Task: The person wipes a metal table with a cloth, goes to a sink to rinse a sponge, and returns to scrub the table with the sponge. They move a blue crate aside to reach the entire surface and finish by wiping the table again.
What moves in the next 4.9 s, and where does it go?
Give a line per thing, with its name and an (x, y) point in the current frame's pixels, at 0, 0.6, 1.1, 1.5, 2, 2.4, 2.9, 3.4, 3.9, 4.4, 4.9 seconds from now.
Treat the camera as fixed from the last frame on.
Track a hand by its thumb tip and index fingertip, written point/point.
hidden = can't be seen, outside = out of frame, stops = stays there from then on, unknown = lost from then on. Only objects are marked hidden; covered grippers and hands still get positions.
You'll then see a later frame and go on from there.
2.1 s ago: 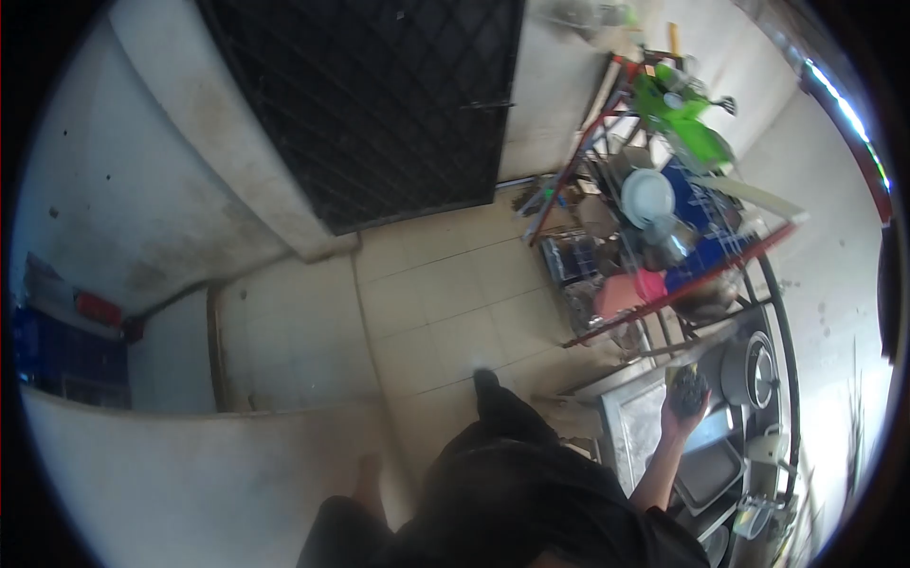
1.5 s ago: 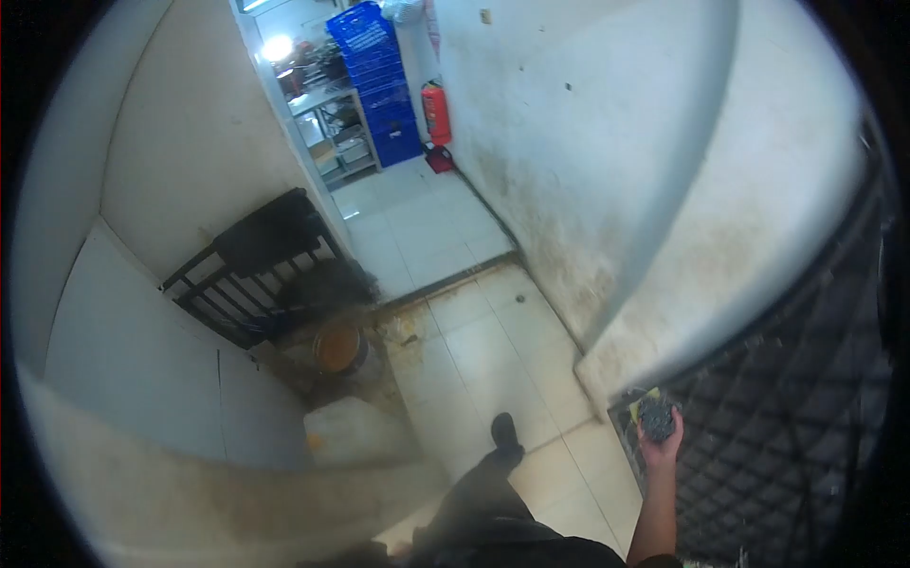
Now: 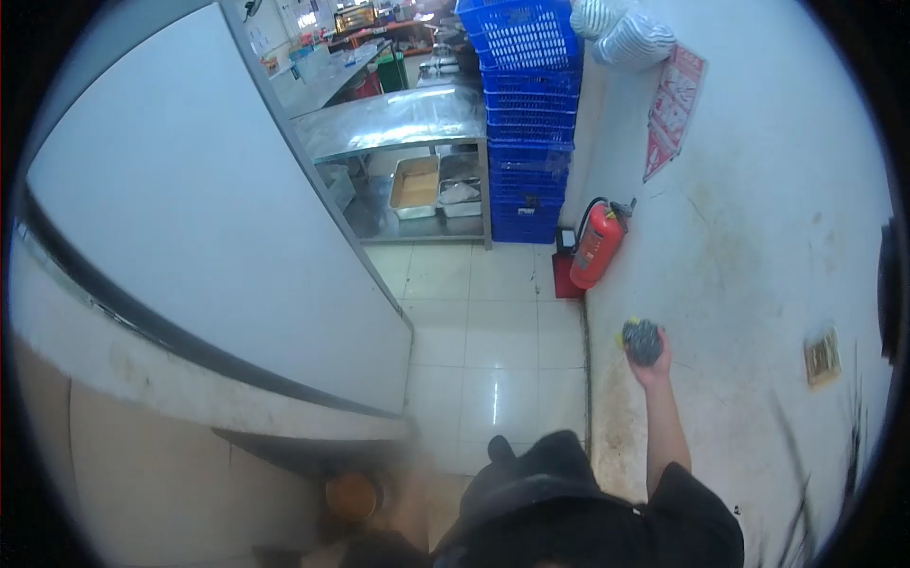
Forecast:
yellow sponge with steel wool scourer: (641, 341) (545, 160) (457, 114) (414, 125) (378, 129) (419, 125) (388, 124) (312, 140) (323, 139) (332, 138) (362, 121)
left hand: (429, 448)/(425, 451) (430, 380)/(427, 387) (390, 279)/(392, 287) (373, 210)/(372, 218) (337, 187)/(339, 192) (318, 205)/(318, 212) (285, 212)/(286, 216) (286, 236)/(287, 242) (286, 248)/(286, 254) (283, 231)/(282, 236) (278, 231)/(280, 236)
right hand: (661, 330)/(647, 326) (554, 148)/(545, 150) (448, 115)/(458, 111) (409, 126)/(414, 121) (376, 133)/(378, 125) (417, 123)/(425, 121) (386, 123)/(393, 120) (311, 140)/(313, 136) (323, 138)/(326, 134) (330, 140)/(334, 134) (358, 126)/(362, 120)

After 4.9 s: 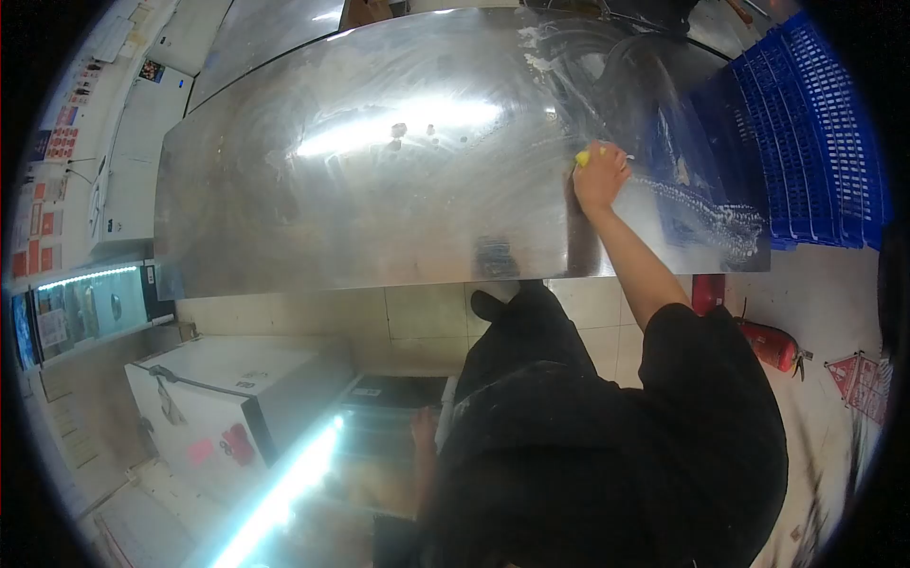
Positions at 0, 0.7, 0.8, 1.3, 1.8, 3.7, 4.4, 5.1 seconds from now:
yellow sponge with steel wool scourer: (587, 160) (578, 163) (575, 162) (587, 236) (358, 264) (276, 231) (314, 256) (203, 261)
left hand: (427, 408)/(431, 409) (444, 414)/(447, 417) (445, 413)/(445, 412) (440, 406)/(443, 406) (399, 383)/(402, 383) unknown
right hand: (573, 170)/(583, 153) (572, 167)/(570, 154) (569, 171)/(568, 160) (574, 242)/(585, 223) (359, 280)/(347, 265) (274, 236)/(278, 229) (308, 249)/(316, 255) (205, 265)/(203, 259)

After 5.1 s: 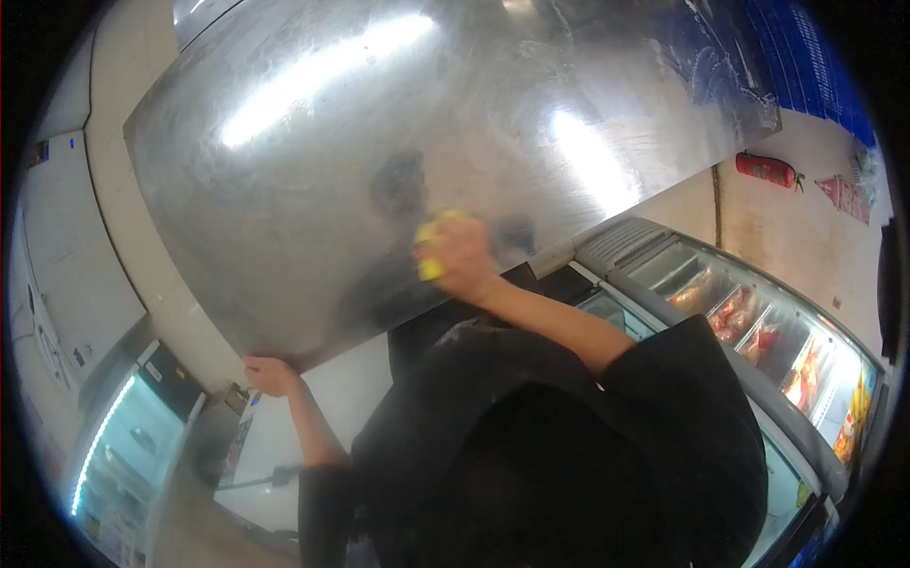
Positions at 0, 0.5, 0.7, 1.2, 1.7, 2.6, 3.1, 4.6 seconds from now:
yellow sponge with steel wool scourer: (432, 247) (411, 270) (314, 344) (342, 187) (263, 232) (244, 331) (194, 268) (246, 6)
left hand: (244, 359)/(254, 362) (246, 369)/(252, 368) (245, 385)/(249, 376) (222, 345)/(222, 351) (214, 331)/(214, 340) (210, 361)/(210, 352) (207, 356)/(207, 348) (209, 327)/(211, 328)
right hand: (440, 251)/(438, 242) (415, 283)/(404, 278) (329, 357)/(318, 355) (337, 188)/(328, 177) (265, 230)/(252, 227) (250, 331)/(243, 332) (178, 243)/(172, 245) (247, 10)/(250, 1)

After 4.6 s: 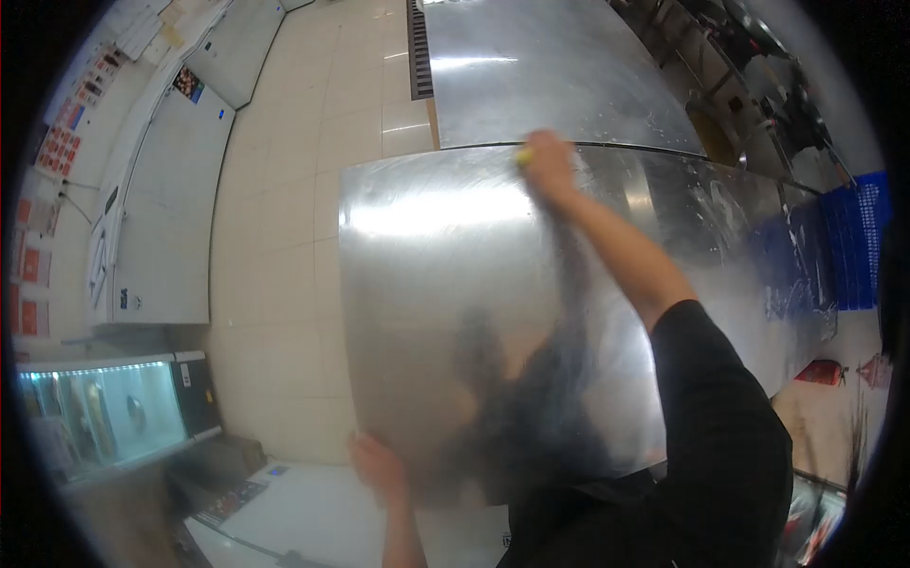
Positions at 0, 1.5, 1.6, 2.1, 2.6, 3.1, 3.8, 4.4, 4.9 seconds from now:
yellow sponge with steel wool scourer: (528, 156) (602, 184) (521, 238) (536, 240) (558, 226) (570, 229) (689, 318) (664, 378) (667, 406)
left hand: (363, 434)/(354, 431) (371, 434)/(363, 439) (371, 437)/(361, 440) (373, 433)/(364, 435) (377, 435)/(368, 438) (371, 434)/(360, 435) (366, 430)/(349, 431) (356, 422)/(333, 421) (504, 448)/(463, 449)
right hand: (529, 162)/(532, 153) (603, 189)/(605, 185) (541, 224)/(539, 223) (544, 230)/(542, 228) (567, 220)/(567, 215) (576, 230)/(576, 227) (691, 319)/(692, 314) (672, 370)/(672, 364) (671, 406)/(672, 397)

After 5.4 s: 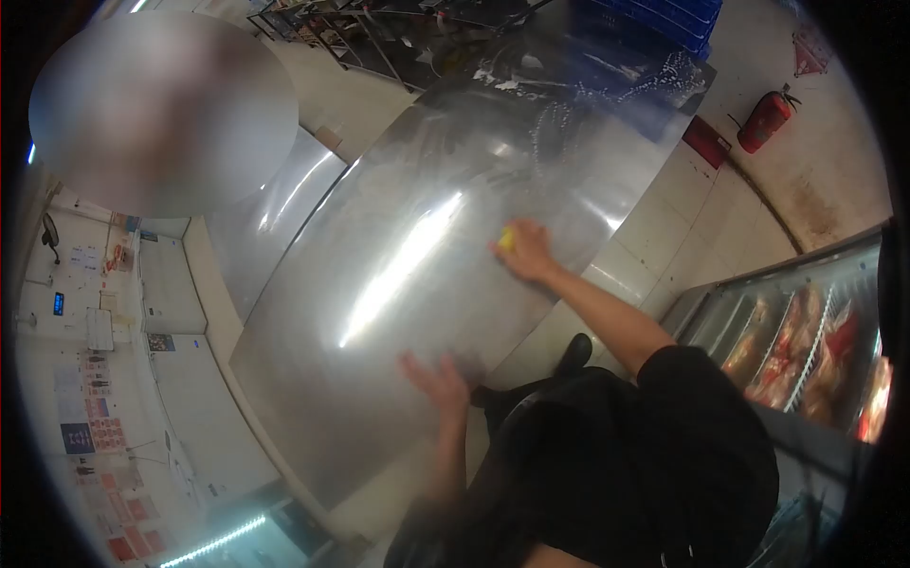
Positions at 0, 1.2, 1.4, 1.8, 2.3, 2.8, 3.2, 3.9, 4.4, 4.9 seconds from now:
yellow sponge with steel wool scourer: (509, 240) (463, 181) (478, 166) (482, 175) (528, 183) (533, 208) (396, 161) (437, 131) (305, 293) (336, 229)
left hand: (445, 359)/(408, 354) (480, 188)/(453, 174) (489, 167)/(460, 155) (498, 180)/(475, 169) (526, 184)/(510, 173) (529, 206)/(513, 196) (403, 161)/(396, 166) (430, 132)/(422, 131) (309, 284)/(304, 294) (347, 225)/(337, 230)
right hand: (500, 242)/(515, 222) (655, 155)/(659, 185) (657, 156)/(661, 183) (652, 153)/(661, 180) stops

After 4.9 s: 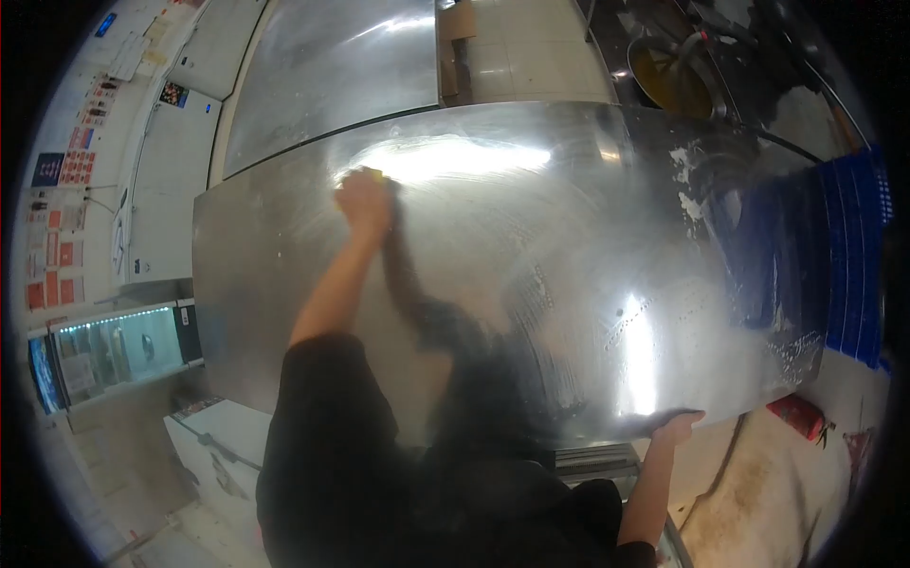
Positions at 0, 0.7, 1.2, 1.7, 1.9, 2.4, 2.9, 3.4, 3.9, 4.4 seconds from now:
yellow sponge with steel wool scourer: (364, 179) (496, 182) (686, 324) (678, 182) (663, 248) (670, 178) (673, 219) (754, 170) (736, 230) (784, 260)
left hand: (380, 184)/(365, 181) (512, 190)/(492, 179) (656, 323)/(653, 299) (445, 447)/(438, 452) (461, 437)/(462, 428) (454, 435)/(458, 427) (454, 433)/(454, 430) (455, 431)/(460, 426) (455, 432)/(457, 422) (461, 429)/(466, 425)
right hand: (704, 411)/(677, 423) (701, 410)/(693, 426) (675, 341)/(698, 314) (681, 175)/(681, 184) (669, 217)/(673, 223) (673, 177)/(678, 182) (682, 171)/(686, 172) (745, 174)/(747, 175) (739, 243)/(741, 247) (778, 262)/(777, 266)

